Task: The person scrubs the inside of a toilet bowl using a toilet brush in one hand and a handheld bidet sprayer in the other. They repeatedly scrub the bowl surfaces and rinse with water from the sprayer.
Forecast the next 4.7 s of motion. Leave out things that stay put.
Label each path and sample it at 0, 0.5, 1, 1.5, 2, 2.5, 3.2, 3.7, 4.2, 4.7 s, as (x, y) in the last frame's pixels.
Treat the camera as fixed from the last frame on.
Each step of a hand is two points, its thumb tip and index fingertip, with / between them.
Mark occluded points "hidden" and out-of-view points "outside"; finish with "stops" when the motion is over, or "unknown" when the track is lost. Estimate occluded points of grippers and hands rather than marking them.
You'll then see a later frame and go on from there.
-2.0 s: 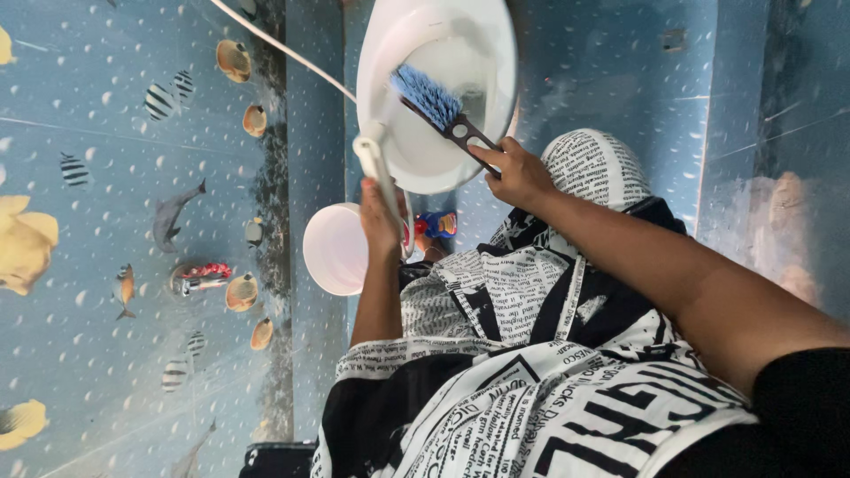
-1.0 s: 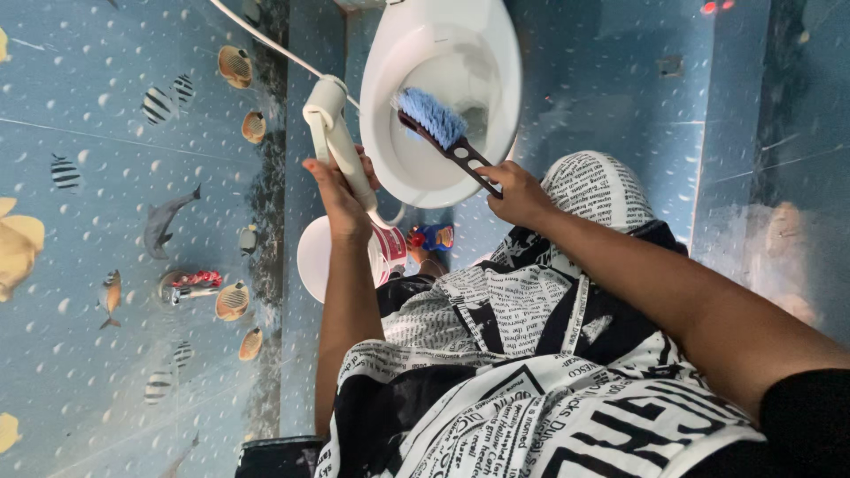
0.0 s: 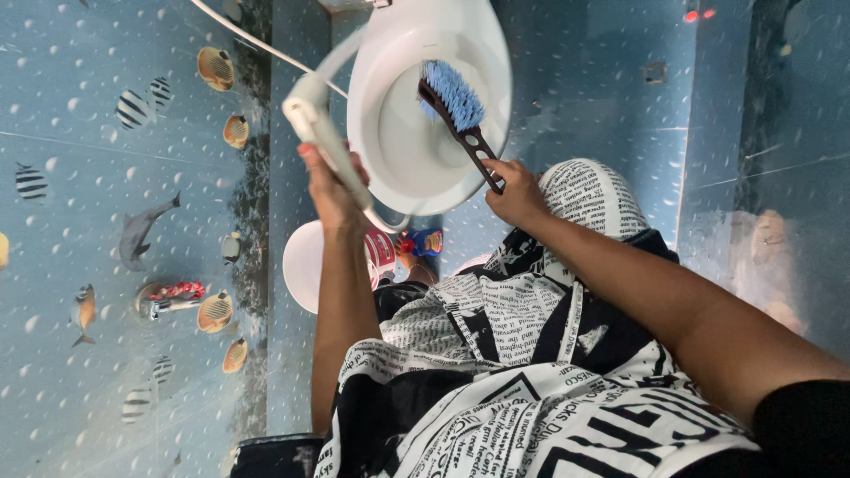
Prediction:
blue-bristled toilet brush with dark handle: (464, 123) (462, 129) (466, 132) (470, 140) (471, 141) (470, 137) (472, 139) (469, 137) (473, 138) (472, 129)
white handheld bidet sprayer: (325, 139) (320, 132) (233, 124) outside (263, 8) (332, 86) (253, 39) (276, 103) (290, 57) (307, 160)
left hand: (300, 151)/(346, 148) (300, 155)/(345, 141) (208, 149)/(259, 128) outside (238, 50)/(296, 35) (311, 99)/(342, 94) (223, 72)/(272, 53) (258, 123)/(291, 103) (286, 98)/(311, 72) (289, 186)/(322, 159)

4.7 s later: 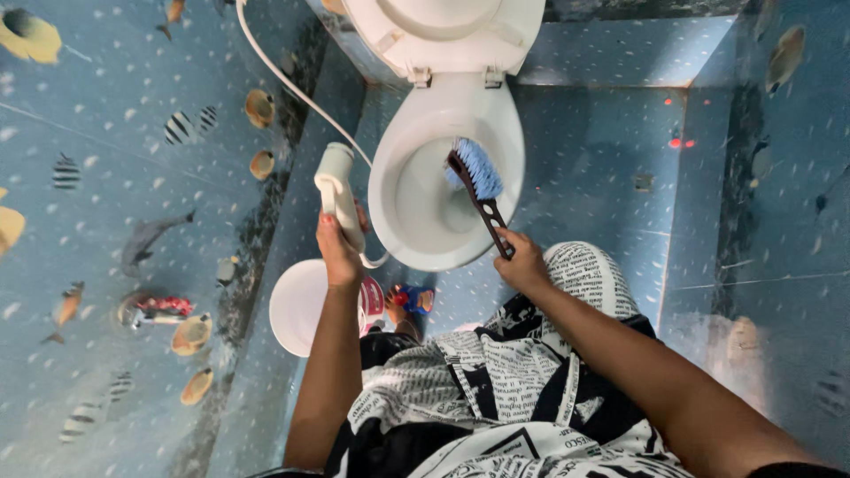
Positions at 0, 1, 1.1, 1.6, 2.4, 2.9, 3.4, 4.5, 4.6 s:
blue-bristled toilet brush with dark handle: (482, 197) (511, 86) (461, 86) (553, 92) (412, 177) (444, 245) (478, 142) (441, 182) (438, 174)
white handheld bidet sprayer: (341, 198) (377, 250) (375, 248) (378, 238) (363, 242) (361, 243) (366, 247) (376, 234) (378, 230)
left hand: (324, 217)/(353, 199) (360, 274)/(393, 255) (359, 273)/(394, 255) (366, 265)/(395, 243) (355, 270)/(388, 247) (354, 271)/(386, 250) (356, 271)/(389, 251) (366, 261)/(398, 248) (372, 258)/(399, 248)
right hand: (500, 258)/(498, 229) (549, 158)/(532, 106) (508, 147)/(483, 100) (597, 162)/(575, 111) (487, 223)/(448, 189) (528, 275)/(471, 250) (488, 163)/(488, 163) (462, 199)/(459, 171) (466, 205)/(461, 176)

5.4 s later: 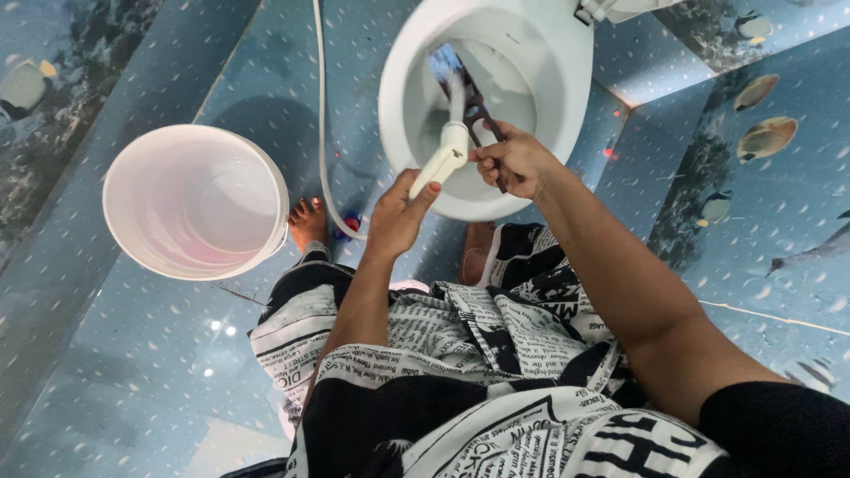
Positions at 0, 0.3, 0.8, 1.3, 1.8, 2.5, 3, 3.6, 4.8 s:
blue-bristled toilet brush with dark handle: (469, 105) (470, 106) (477, 131) (484, 159) (546, 79) (564, 142) (542, 148) (519, 154) (497, 148)
white handheld bidet sprayer: (437, 166) (437, 167) (433, 159) (447, 168) (465, 184) (434, 157) (427, 155) (420, 157) (436, 143)
left hand: (430, 180)/(425, 176) (428, 178)/(425, 178) (434, 182)/(428, 179) (434, 192)/(442, 186) (450, 205)/(453, 198) (419, 183)/(424, 185) (410, 182)/(420, 184) (404, 183)/(414, 190) (416, 169)/(424, 175)
right hand: (481, 152)/(482, 123) (485, 153)/(486, 125) (483, 181)/(484, 143) (493, 208)/(494, 171) (585, 133)/(559, 98) (604, 186)/(572, 148) unknown

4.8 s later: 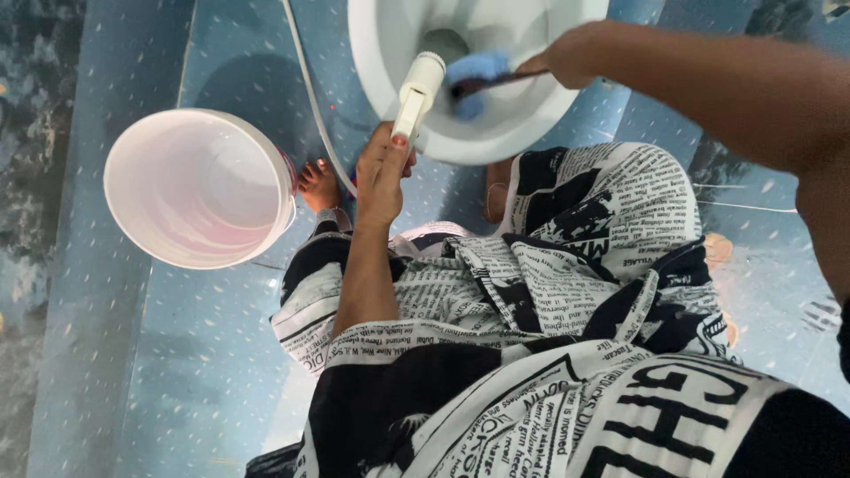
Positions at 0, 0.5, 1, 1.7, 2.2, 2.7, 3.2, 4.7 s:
blue-bristled toilet brush with dark handle: (498, 80) (501, 36) (494, 51) (486, 119) (500, 127) (480, 147) (557, 104) outside
white handheld bidet sprayer: (414, 101) (418, 104) (420, 104) (412, 136) (416, 161) (429, 179) (457, 182) (437, 162)
left hand: (398, 136)/(413, 138) (403, 138)/(418, 140) (405, 136)/(419, 137) (397, 165)/(413, 164) (405, 186)/(413, 168) (440, 201)/(440, 180) (474, 218)/(459, 197) (443, 191)/(444, 176)
right hand: (567, 56)/(524, 59) (532, 43)/(516, 35) (545, 52)/(517, 44) (571, 105)/(523, 97) (556, 130)/(517, 123) (516, 167)/(492, 151) (578, 141)/(565, 126) (641, 68)/(617, 23)

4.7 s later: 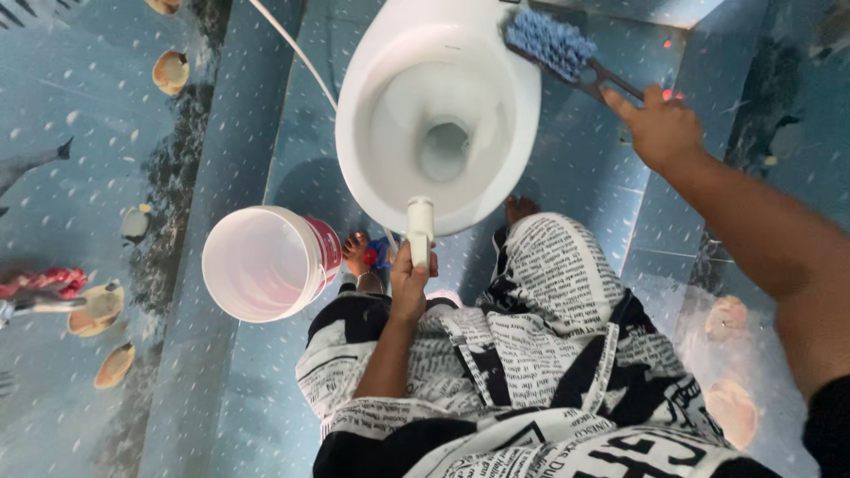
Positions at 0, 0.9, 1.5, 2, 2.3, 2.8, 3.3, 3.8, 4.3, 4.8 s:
blue-bristled toilet brush with dark handle: (579, 66) (555, 40) (556, 56) (522, 42) (548, 63) (565, 72) (467, 40) (564, 59) (535, 51) (504, 22)
white handheld bidet sprayer: (420, 235) (423, 243) (422, 244) (415, 245) (418, 245) (412, 253) (417, 248) (424, 243) (418, 247) (417, 245)
left hand: (420, 264)/(432, 243) (420, 271)/(433, 253) (417, 272)/(432, 255) (414, 269)/(428, 253) (417, 270)/(429, 255) (409, 275)/(421, 259) (416, 272)/(428, 258) stops
right hand: (633, 127)/(602, 88) (602, 102)/(571, 68) (608, 109)/(577, 77) (575, 99)/(546, 72) (582, 112)/(595, 91) (606, 135)/(581, 100) (511, 108)/(488, 65) (589, 124)/(571, 84) (573, 114)/(547, 75) (564, 89)/(532, 48)

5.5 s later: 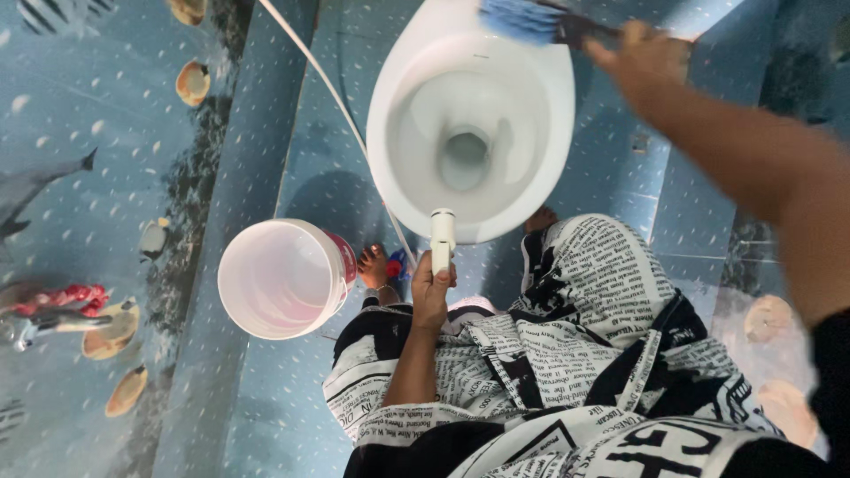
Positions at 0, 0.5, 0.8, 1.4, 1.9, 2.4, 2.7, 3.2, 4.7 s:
blue-bristled toilet brush with dark handle: (558, 28) (545, 23) (544, 19) (534, 19) (558, 18) (488, 72) (450, 100) (465, 48) (548, 138)
white handheld bidet sprayer: (441, 244) (442, 241) (451, 247) (447, 243) (447, 243) (452, 242) (450, 242) (451, 241) (402, 228)
left hand: (444, 270)/(451, 258) (443, 269)/(452, 255) (452, 270)/(459, 256) (450, 267)/(458, 254) (450, 266)/(459, 254) (454, 267)/(461, 255) (452, 267)/(460, 254) (452, 267)/(461, 254) (389, 224)/(411, 219)
right hand: (635, 81)/(584, 41) (607, 67)/(591, 44) (594, 68)/(588, 38) (600, 77)/(566, 39) (627, 71)/(595, 40) (540, 132)/(507, 101) (520, 147)/(483, 115) (504, 129)/(473, 93) (522, 230)/(532, 172)

